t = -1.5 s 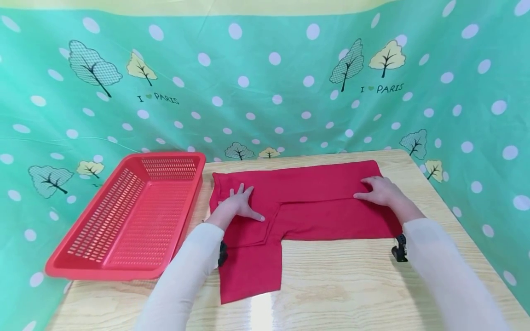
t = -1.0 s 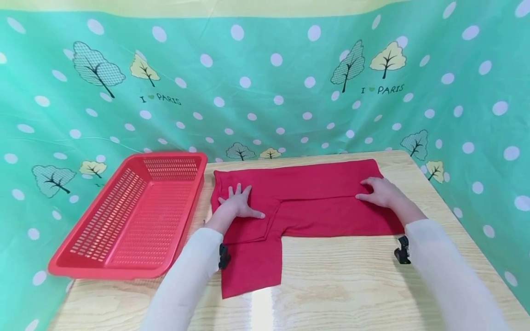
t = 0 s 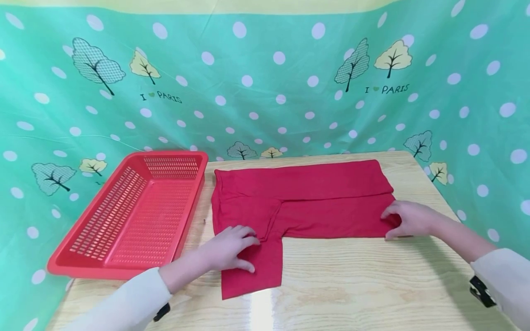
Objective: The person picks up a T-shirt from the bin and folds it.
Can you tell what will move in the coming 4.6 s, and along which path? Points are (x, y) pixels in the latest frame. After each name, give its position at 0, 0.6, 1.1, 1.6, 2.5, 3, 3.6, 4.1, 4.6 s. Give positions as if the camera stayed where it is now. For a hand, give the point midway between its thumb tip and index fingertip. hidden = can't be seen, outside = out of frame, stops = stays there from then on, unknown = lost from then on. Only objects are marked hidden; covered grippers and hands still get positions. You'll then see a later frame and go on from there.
red T-shirt: (300, 205) (299, 205) (300, 205) (299, 203) (294, 188) (296, 185) (297, 185) (297, 189) (298, 191)
left hand: (254, 260) (237, 292) (238, 271) (231, 240) (216, 158) (216, 149) (249, 177) (251, 189) (259, 194)
right hand: (383, 230) (393, 241) (394, 240) (398, 226) (390, 175) (378, 159) (363, 178) (373, 189) (373, 181)

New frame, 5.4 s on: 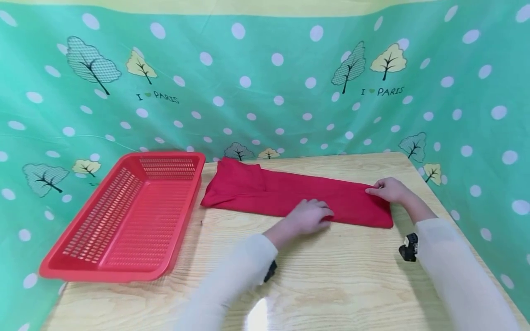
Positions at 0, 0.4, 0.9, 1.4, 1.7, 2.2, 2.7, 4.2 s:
red T-shirt: (291, 193) (293, 196) (287, 193) (280, 193) (280, 192) (273, 191) (263, 187) (262, 191)
left hand: (328, 221) (352, 225) (371, 216) (347, 200) (342, 199) (309, 189) (280, 194) (307, 214)
right hand: (370, 192) (368, 188) (355, 177) (344, 170) (343, 164) (319, 156) (286, 161) (317, 180)

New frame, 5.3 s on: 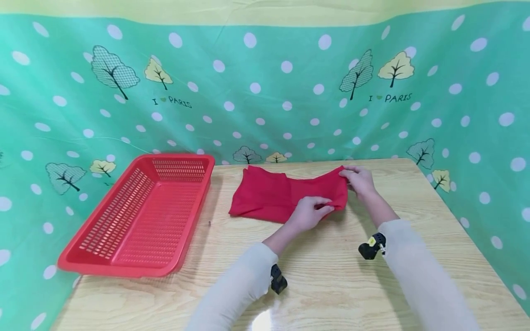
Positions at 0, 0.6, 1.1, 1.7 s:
red T-shirt: (287, 195) (285, 188) (280, 189) (272, 194)
left hand: (332, 207) (313, 185) (269, 185) (242, 198)
right hand: (340, 168) (326, 145) (287, 143) (298, 188)

